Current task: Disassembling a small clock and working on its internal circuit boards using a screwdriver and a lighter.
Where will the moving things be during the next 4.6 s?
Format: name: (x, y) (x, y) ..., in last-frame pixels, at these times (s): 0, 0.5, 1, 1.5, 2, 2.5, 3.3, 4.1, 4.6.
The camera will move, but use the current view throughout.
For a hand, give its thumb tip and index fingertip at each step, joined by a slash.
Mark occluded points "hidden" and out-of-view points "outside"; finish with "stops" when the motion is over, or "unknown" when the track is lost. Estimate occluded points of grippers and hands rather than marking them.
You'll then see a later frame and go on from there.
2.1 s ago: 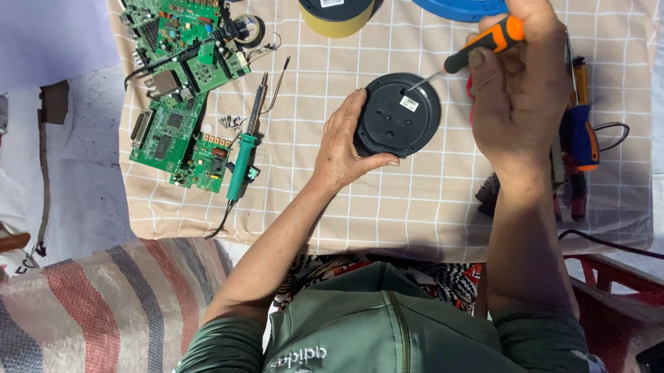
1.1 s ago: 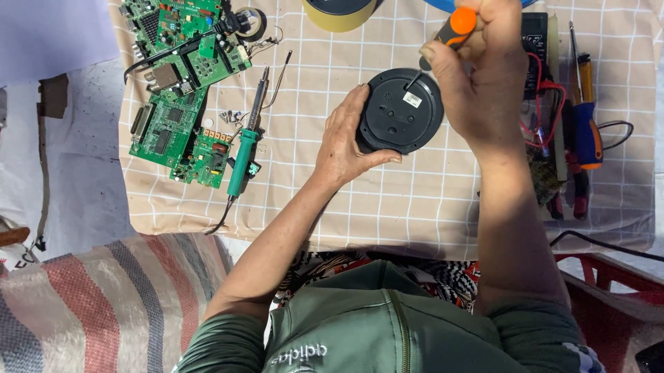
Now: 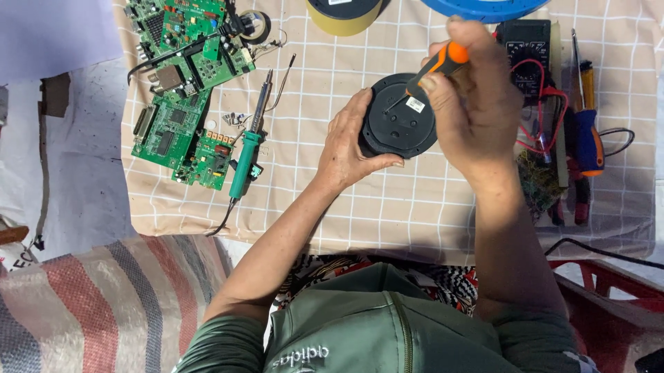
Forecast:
orange and black screwdriver: (426, 76) (418, 78) (418, 78) (413, 82) (414, 87) (415, 80) (477, 104) (475, 101) (462, 107)
right hand: (434, 77)/(456, 33) (406, 85)/(435, 51) (418, 83)/(435, 48) (423, 93)/(424, 53) (422, 98)/(414, 55) (405, 92)/(418, 44) (463, 100)/(525, 60) (461, 95)/(520, 55) (450, 114)/(483, 67)

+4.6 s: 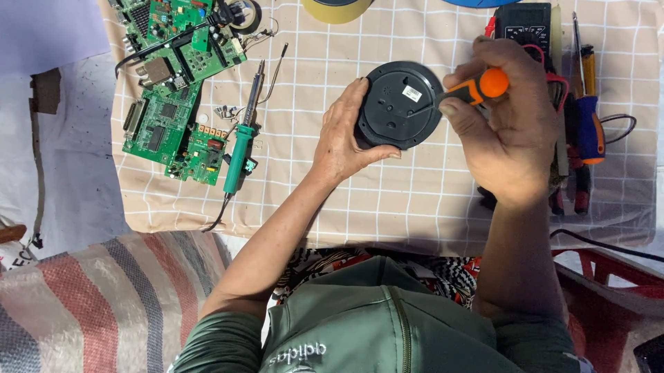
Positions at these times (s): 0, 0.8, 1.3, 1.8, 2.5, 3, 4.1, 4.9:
orange and black screwdriver: (459, 95) (450, 83) (433, 92) (453, 80) (425, 72) (450, 63) (489, 65) (478, 58)
right hand: (446, 103)/(480, 53) (431, 83)/(482, 42) (423, 103)/(442, 60) (438, 83)/(488, 51) (407, 78)/(440, 42) (432, 66)/(477, 22) (487, 55)/(543, 25) (479, 51)/outside

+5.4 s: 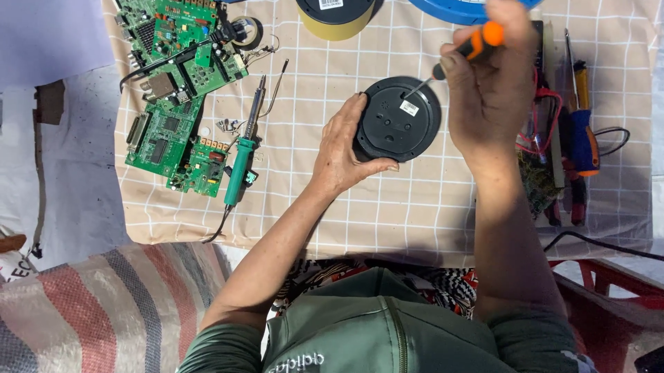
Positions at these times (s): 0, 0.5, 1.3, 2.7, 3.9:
orange and black screwdriver: (453, 60) (441, 55) (439, 67) (441, 114) (427, 119)
right hand: (455, 51)/(491, 7) (431, 45)/(468, 30) (447, 61)/(465, 15) (453, 117)/(478, 76) (439, 122)/(440, 88)

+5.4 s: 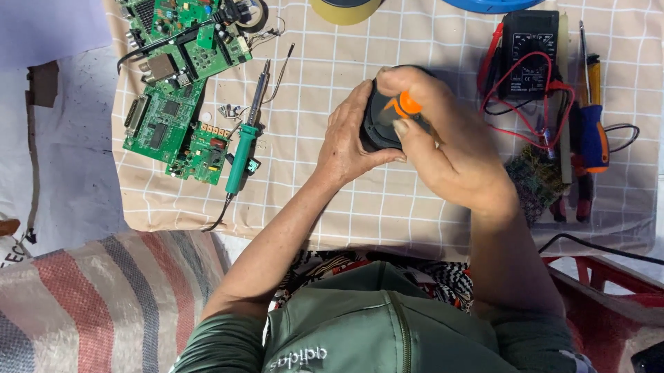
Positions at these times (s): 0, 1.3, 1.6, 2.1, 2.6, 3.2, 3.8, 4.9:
orange and black screwdriver: (394, 110) (436, 95) (510, 121) (486, 124) (469, 131) (470, 133) (554, 86) (501, 65)
right hand: (402, 124)/(389, 79) (423, 104)/(447, 73) (511, 126)/(586, 81) (479, 127)/(526, 89) (449, 138)/(492, 112) (446, 141)/(486, 119) (560, 81)/(646, 40) (488, 43)/(540, 35)

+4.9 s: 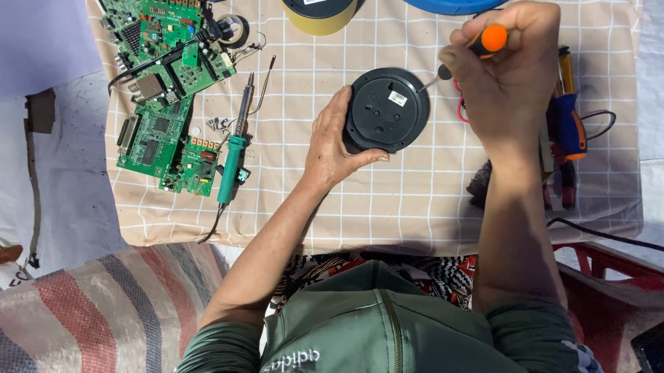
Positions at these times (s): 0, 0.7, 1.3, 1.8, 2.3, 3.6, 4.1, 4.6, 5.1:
orange and black screwdriver: (462, 62) (457, 56) (455, 36) (419, 25) (390, 33) (386, 39) (388, 39) (384, 39) (382, 38)
right hand: (448, 43)/(493, 33) (449, 49)/(482, 17) (461, 20)/outside (426, 10)/outside (402, 28)/(391, 1) (390, 23)/(388, 14) (386, 27)/(396, 3) (386, 31)/(389, 7) (397, 29)/(381, 7)

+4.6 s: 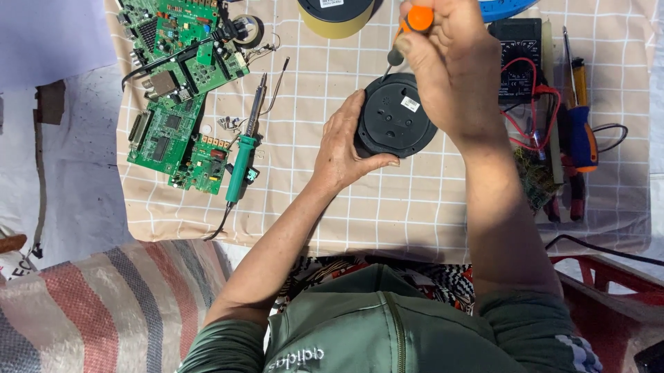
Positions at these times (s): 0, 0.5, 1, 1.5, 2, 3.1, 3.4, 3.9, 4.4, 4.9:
orange and black screwdriver: (404, 45) (402, 45) (411, 42) (406, 44) (406, 49) (407, 44) (401, 45) (398, 41) (410, 29) (402, 36)
right hand: (406, 37)/(410, 13) (418, 36)/(402, 14) (406, 33)/(422, 13) (411, 32)/(420, 10) (413, 39)/(411, 12) (392, 49)/(417, 18) (402, 56)/outside (391, 57)/(404, 0) (402, 40)/outside (392, 51)/outside

